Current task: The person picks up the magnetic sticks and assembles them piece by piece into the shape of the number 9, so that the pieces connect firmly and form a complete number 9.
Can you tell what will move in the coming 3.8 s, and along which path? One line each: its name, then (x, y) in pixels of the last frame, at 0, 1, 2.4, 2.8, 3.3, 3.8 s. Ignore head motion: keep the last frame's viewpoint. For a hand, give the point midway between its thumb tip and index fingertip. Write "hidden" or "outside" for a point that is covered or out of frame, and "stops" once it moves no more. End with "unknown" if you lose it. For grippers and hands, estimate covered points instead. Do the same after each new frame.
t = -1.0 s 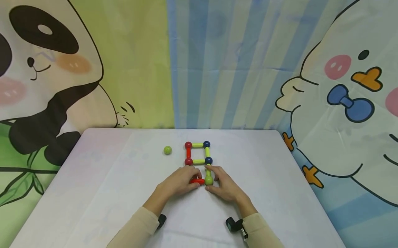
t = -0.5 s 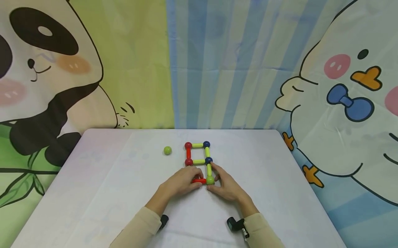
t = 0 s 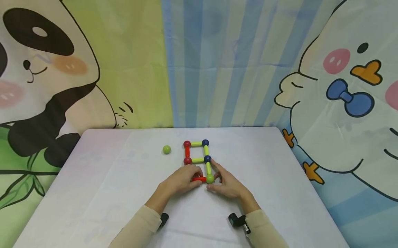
green magnetic ball: (167, 149) (167, 149) (166, 152) (170, 160) (174, 167) (177, 174)
left hand: (200, 182) (180, 161) (167, 152) (171, 159) (174, 168) (177, 175)
right hand: (207, 174) (196, 181) (190, 183) stops

